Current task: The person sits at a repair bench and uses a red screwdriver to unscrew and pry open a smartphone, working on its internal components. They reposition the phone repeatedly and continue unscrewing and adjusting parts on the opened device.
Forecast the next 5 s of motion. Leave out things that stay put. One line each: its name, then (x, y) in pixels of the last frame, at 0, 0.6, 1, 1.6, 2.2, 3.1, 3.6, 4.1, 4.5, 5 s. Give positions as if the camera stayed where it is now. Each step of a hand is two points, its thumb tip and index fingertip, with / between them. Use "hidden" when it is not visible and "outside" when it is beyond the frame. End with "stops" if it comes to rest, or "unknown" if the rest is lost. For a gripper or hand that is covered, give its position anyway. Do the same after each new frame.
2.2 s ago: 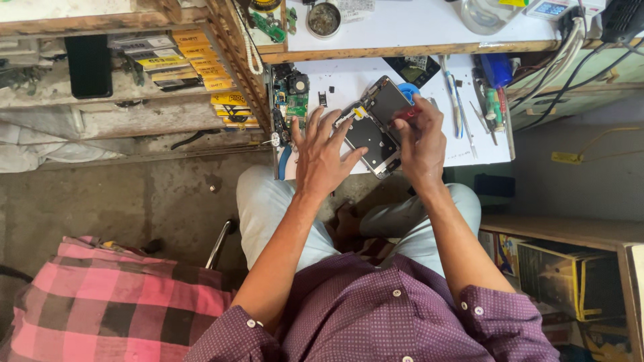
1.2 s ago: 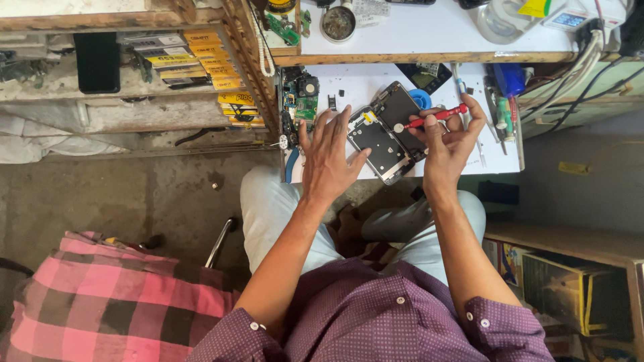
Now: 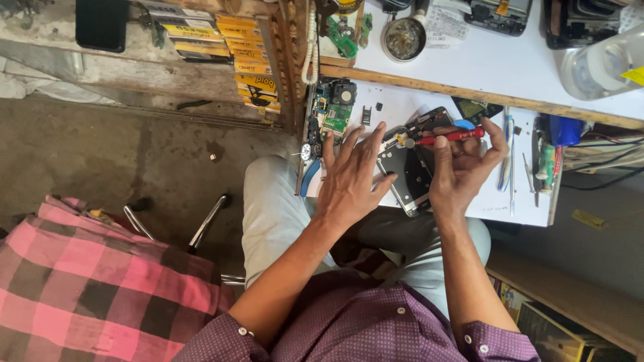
red screwdriver: (450, 137) (442, 131) (438, 132) (425, 127) (423, 120) (419, 118) (417, 121) (425, 123) (439, 116) (436, 115)
left hand: (395, 178)/(379, 121) (397, 179)/(382, 123) (397, 179)/(383, 123) (397, 177)/(393, 151) stops
right hand: (441, 140)/(482, 125) (432, 136)/(470, 122) (430, 137)/(466, 122) (418, 127)/(439, 114) (418, 128)/(432, 111) (412, 124)/(428, 109) (408, 124)/(431, 109) (410, 121)/(439, 110) (429, 120)/(467, 95) (425, 121)/(461, 96)

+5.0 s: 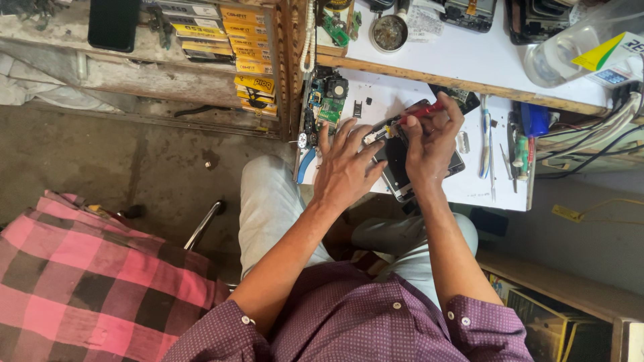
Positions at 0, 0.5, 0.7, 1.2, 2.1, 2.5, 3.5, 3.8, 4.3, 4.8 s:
red screwdriver: (421, 113) (415, 116) (412, 114) (430, 115) (423, 131) (423, 135) (393, 142) (407, 145) (419, 155) (436, 162)
left hand: (384, 165)/(380, 144) (384, 165)/(380, 144) (384, 165)/(380, 145) (384, 165)/(380, 145) (378, 154)/(377, 146) (353, 157)/(349, 153) (341, 155)/(338, 149) (354, 158)/(354, 151) (376, 164)/(376, 157) (390, 165)/(389, 159)
right hand: (412, 120)/(443, 95) (402, 121)/(428, 102) (400, 122)/(419, 98) (423, 118)/(458, 95) (417, 132)/(450, 111) (415, 135)/(446, 118) (388, 140)/(411, 131) (407, 145)/(430, 135) (427, 152)/(446, 143) (443, 161)/(466, 152)

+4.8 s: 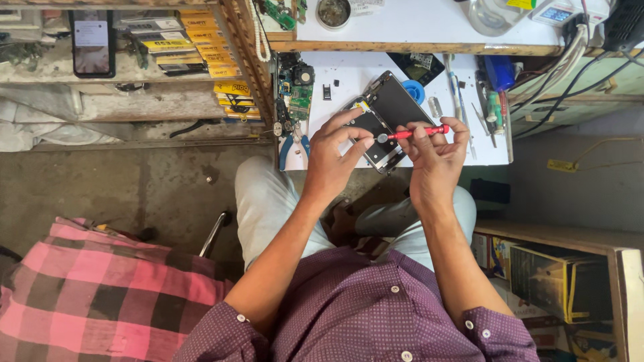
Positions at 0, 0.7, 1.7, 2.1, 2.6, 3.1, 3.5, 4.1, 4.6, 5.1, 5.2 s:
red screwdriver: (415, 133) (428, 136) (434, 135) (431, 135) (425, 132) (422, 134) (423, 132) (425, 132) (426, 128) (424, 130) (422, 134)
left hand: (369, 142)/(368, 137) (383, 142)/(380, 135) (388, 155)/(385, 137) (388, 156)/(386, 137) (388, 157)/(386, 137) (388, 156)/(382, 125) (387, 157)/(373, 115) stops
right hand: (420, 130)/(443, 118) (433, 134)/(456, 124) (429, 135)/(449, 121) (426, 134)/(445, 121) (418, 132)/(440, 117) (419, 134)/(436, 121) (421, 137)/(437, 119) (416, 135)/(440, 120) (416, 134)/(435, 117) (417, 133)/(432, 117) (415, 134)/(432, 123)

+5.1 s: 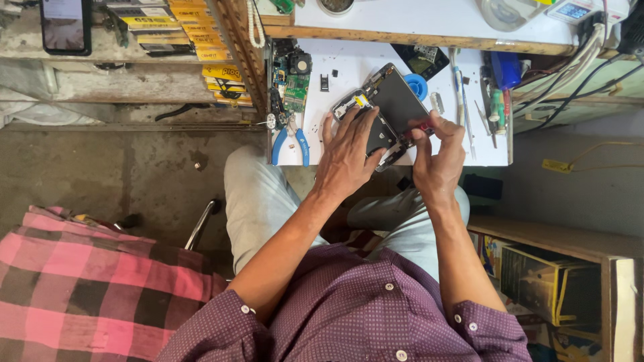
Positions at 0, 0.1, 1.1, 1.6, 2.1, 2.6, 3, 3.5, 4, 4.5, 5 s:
red screwdriver: (424, 127) (421, 131) (439, 132) (409, 138) (407, 139) (390, 140) (391, 140) (387, 139) (387, 139) (365, 141) (351, 133)
left hand: (383, 152)/(371, 108) (383, 152)/(371, 108) (329, 113)/(322, 89) (316, 148)/(314, 145) (318, 144)/(323, 137) (311, 148)/(316, 142) (317, 148)/(321, 139) (312, 146)/(314, 133) (316, 151)/(321, 140) (316, 150)/(313, 144) (317, 151)/(314, 143)
right hand: (416, 129)/(432, 113) (414, 130)/(432, 120) (428, 134)/(465, 114) (403, 139)/(431, 126) (401, 141)/(427, 127) (384, 143)/(408, 130) (385, 143)/(409, 130) (382, 141)/(404, 128) (382, 142)/(404, 128) (364, 145)/(382, 135) (347, 136)/(363, 127)

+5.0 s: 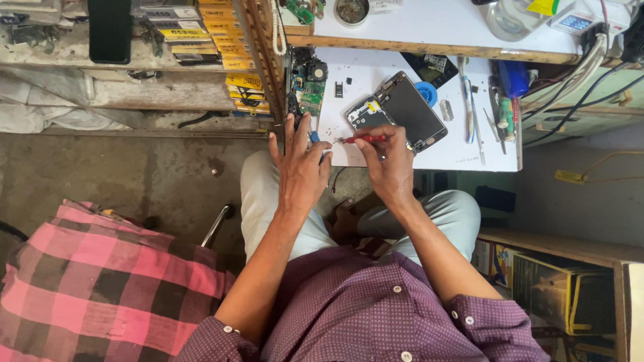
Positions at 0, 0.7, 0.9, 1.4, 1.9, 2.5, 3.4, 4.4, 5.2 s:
red screwdriver: (363, 139) (396, 133) (408, 140) (417, 150) (424, 161) (426, 161) (439, 142) (409, 104) (423, 103)
left hand: (329, 156)/(327, 149) (336, 148)/(334, 142) (359, 149)/(354, 139) (373, 157)/(372, 150) (377, 169)/(376, 166) (380, 170)/(376, 168) (382, 161)/(367, 126) (384, 153)/(354, 102) (385, 152)/(367, 113)
right hand: (359, 141)/(375, 133) (397, 134)/(418, 125) (417, 139)/(433, 133) (421, 149)/(439, 142) (420, 164)/(440, 153) (424, 165)/(443, 153) (436, 143)/(459, 125) (406, 106)/(419, 90) (418, 104)/(440, 84)

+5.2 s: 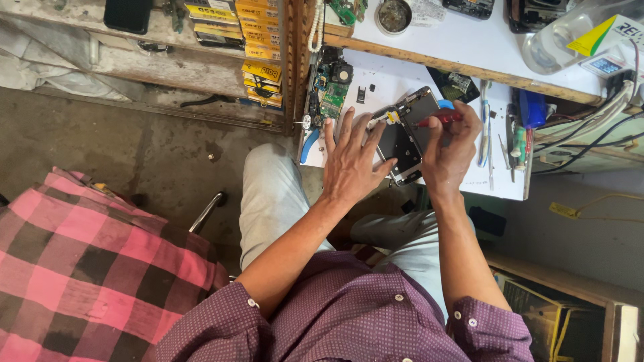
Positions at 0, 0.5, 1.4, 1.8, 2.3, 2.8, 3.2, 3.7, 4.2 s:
red screwdriver: (440, 120) (443, 133) (440, 137) (438, 132) (437, 130) (436, 128) (439, 128) (439, 130) (434, 127)
right hand: (434, 120)/(460, 104) (440, 135)/(463, 121) (435, 138)/(455, 125) (432, 131)/(451, 117) (428, 128)/(450, 116) (431, 129)/(450, 111) (436, 130)/(455, 115) (427, 130)/(449, 120) (427, 127)/(444, 116)

